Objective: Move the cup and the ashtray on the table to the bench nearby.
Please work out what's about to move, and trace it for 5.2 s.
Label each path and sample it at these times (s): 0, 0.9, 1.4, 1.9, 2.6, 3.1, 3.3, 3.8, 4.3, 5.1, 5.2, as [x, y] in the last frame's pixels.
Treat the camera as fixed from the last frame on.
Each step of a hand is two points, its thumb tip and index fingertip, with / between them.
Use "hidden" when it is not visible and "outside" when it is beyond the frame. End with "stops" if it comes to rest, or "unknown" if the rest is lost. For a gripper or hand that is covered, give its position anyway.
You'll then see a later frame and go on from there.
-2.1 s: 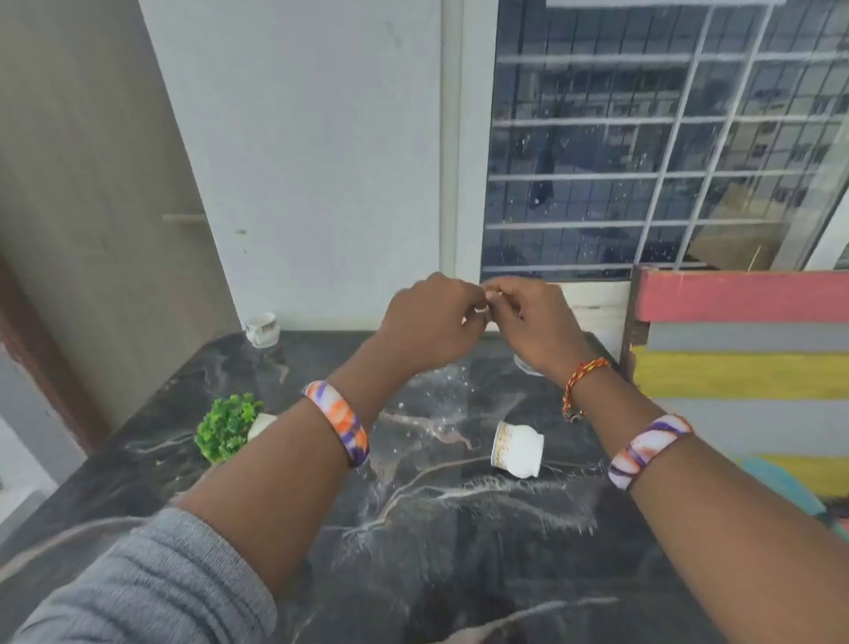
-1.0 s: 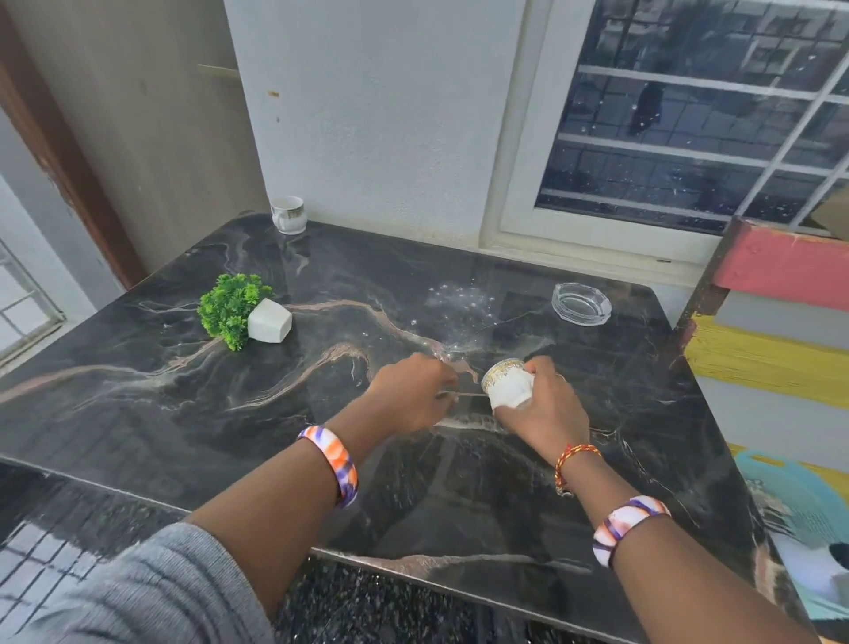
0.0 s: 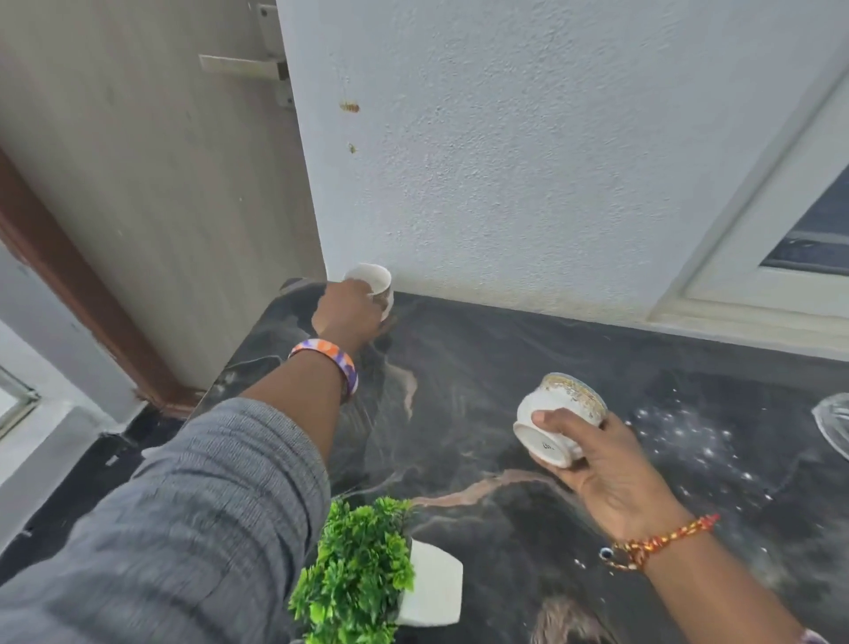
white cup with gold trim: [560, 417] outside hidden outside outside outside outside outside outside stops
white cup with gold trim: [371, 288] outside outside outside outside outside outside outside outside hidden hidden
left hand: [387, 302]/[365, 292] outside unknown
right hand: [527, 426]/[547, 398] outside unknown

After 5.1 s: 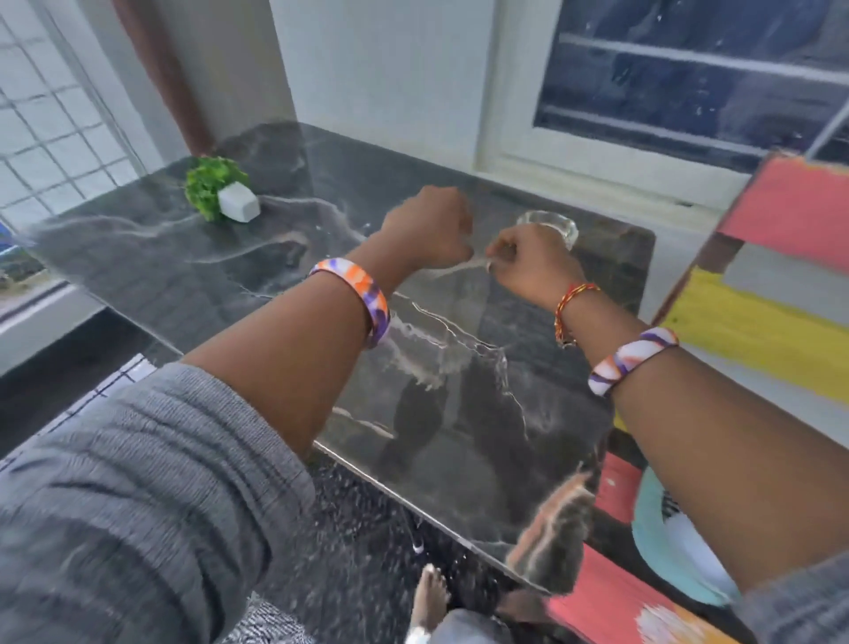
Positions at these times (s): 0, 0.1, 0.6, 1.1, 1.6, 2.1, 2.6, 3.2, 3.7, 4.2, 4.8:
clear glass ashtray: [548, 227] [548, 227] [546, 235] [550, 235] [342, 164] [211, 134] [306, 149] [696, 344] outside outside outside
small green plant in white pot: [222, 191] [222, 191] [222, 191] [222, 191] [222, 191] [219, 192] [355, 185] outside outside outside outside
left hand: [468, 248]/[470, 233] [456, 240]/[455, 234] [517, 230]/[514, 236] [432, 209]/[433, 210] [333, 150]/[336, 168] [196, 142]/[200, 138] [287, 149]/[298, 151] [675, 352]/[672, 340] [841, 466]/[841, 462] outside [834, 604]/[800, 575]
right hand: [495, 261]/[484, 257] [491, 257]/[485, 250] [554, 236]/[561, 254] [560, 245]/[569, 253] [361, 170]/[350, 177] [214, 210]/[251, 175] [343, 205]/[375, 196] [845, 458]/[818, 452] outside outside outside

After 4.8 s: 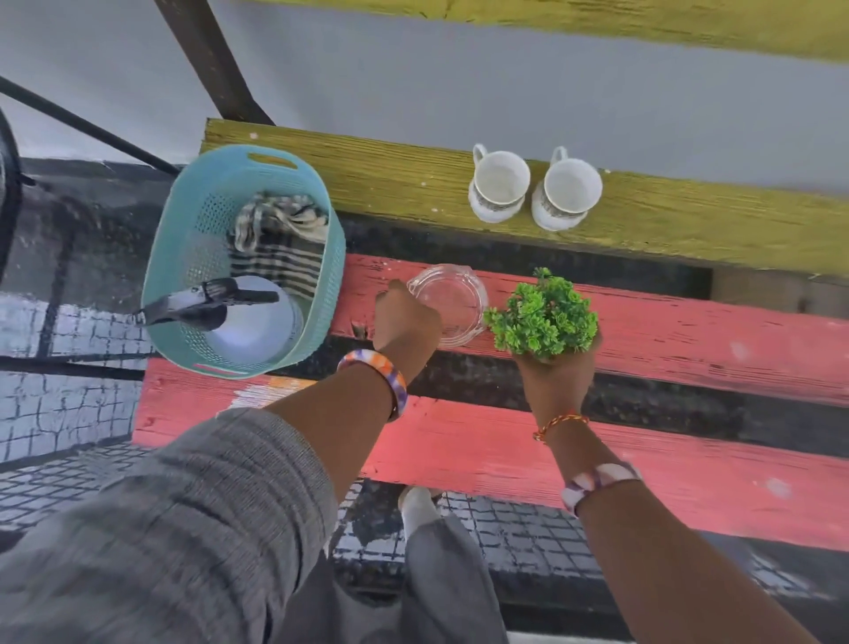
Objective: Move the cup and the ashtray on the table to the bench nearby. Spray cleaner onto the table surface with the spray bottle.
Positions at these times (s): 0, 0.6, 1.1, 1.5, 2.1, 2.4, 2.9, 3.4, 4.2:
white spray bottle with black trigger: [239, 319] [239, 319] [221, 310] [59, 311] outside outside outside outside outside
left hand: [417, 310]/[405, 289] [355, 155]/[393, 159] [98, 223]/[125, 234] outside/[17, 254] outside outside outside outside outside
right hand: [511, 345]/[577, 316] [386, 299]/[464, 229] [173, 298]/[251, 254] [4, 259]/[36, 166] unknown

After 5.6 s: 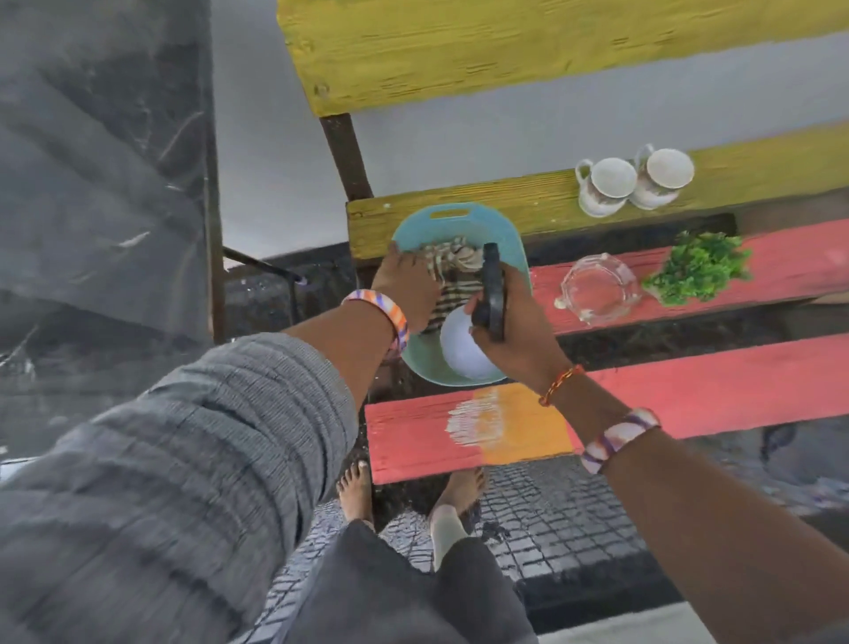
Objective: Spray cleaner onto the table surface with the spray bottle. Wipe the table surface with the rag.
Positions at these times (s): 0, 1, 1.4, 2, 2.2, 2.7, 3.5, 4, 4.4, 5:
white spray bottle with black trigger: [475, 332] [455, 343] stops
checkered rag: [452, 275] [298, 94] [16, 267] [107, 439] [110, 456] outside outside [27, 476] [187, 195] [62, 42]
left hand: [418, 304]/[429, 280] outside outside outside outside outside outside outside outside outside
right hand: [474, 323]/[478, 276] [262, 90]/[374, 32] outside/[8, 199] [42, 494]/[85, 364] [47, 474]/[65, 384] outside outside outside/[39, 397] [128, 147]/[208, 120] outside

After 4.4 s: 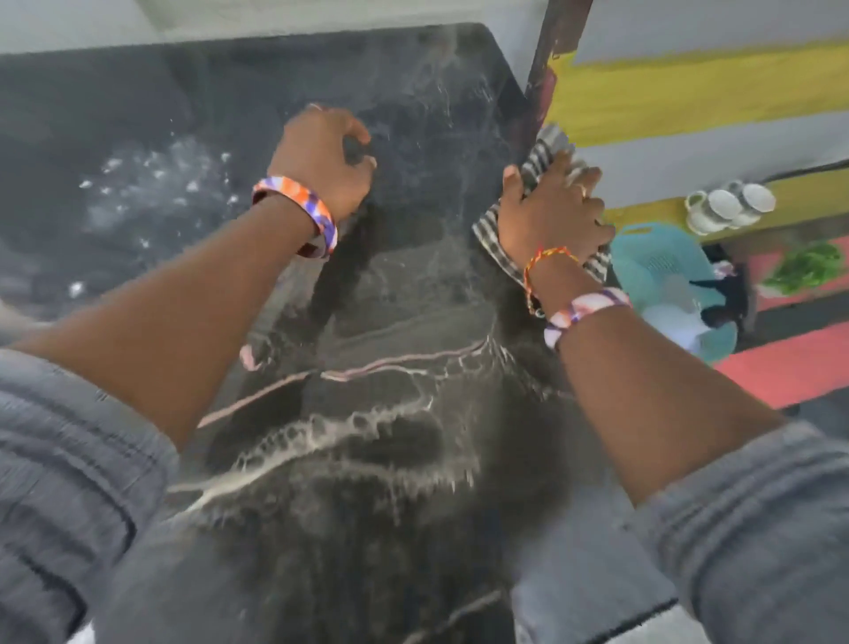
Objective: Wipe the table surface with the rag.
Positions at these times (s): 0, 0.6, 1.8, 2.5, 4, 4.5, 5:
checkered rag: [531, 212] [384, 86] [157, 183] [367, 257] outside outside outside
left hand: [369, 151]/[364, 132] [248, 67]/[245, 58] outside [11, 229]/[11, 185] outside outside unknown
right hand: [515, 173]/[571, 153] [341, 55]/[348, 20] [165, 118]/[114, 105] [294, 216]/[316, 176] outside outside unknown

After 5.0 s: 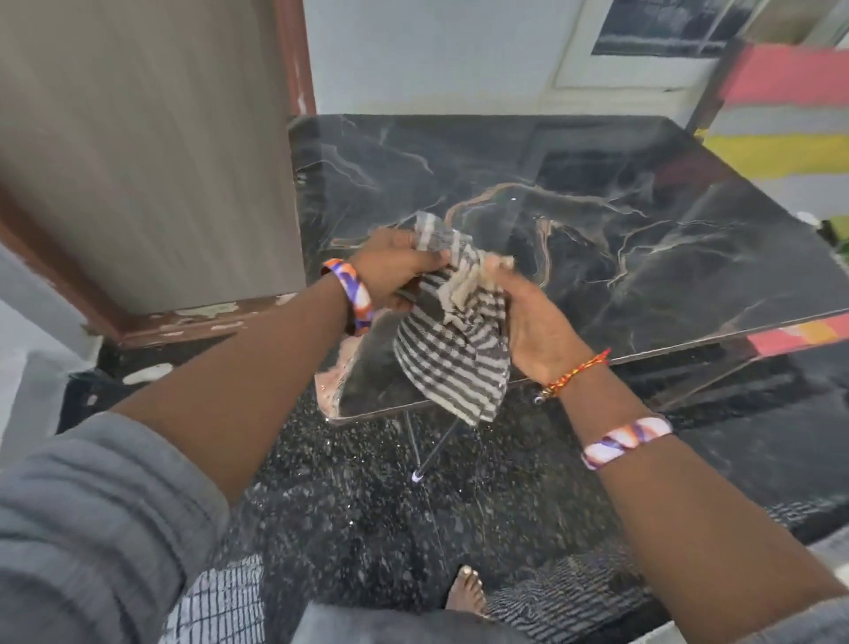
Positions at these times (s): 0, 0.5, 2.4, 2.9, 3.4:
checkered rag: [454, 325] [613, 287] hidden [736, 292] [490, 345]
left hand: [449, 259]/[450, 263] [531, 238]/[520, 230] [557, 241]/[534, 260] [584, 241]/[570, 262] [426, 274]/[415, 297]
right hand: [474, 266]/[445, 271] [592, 288]/[614, 269] unknown

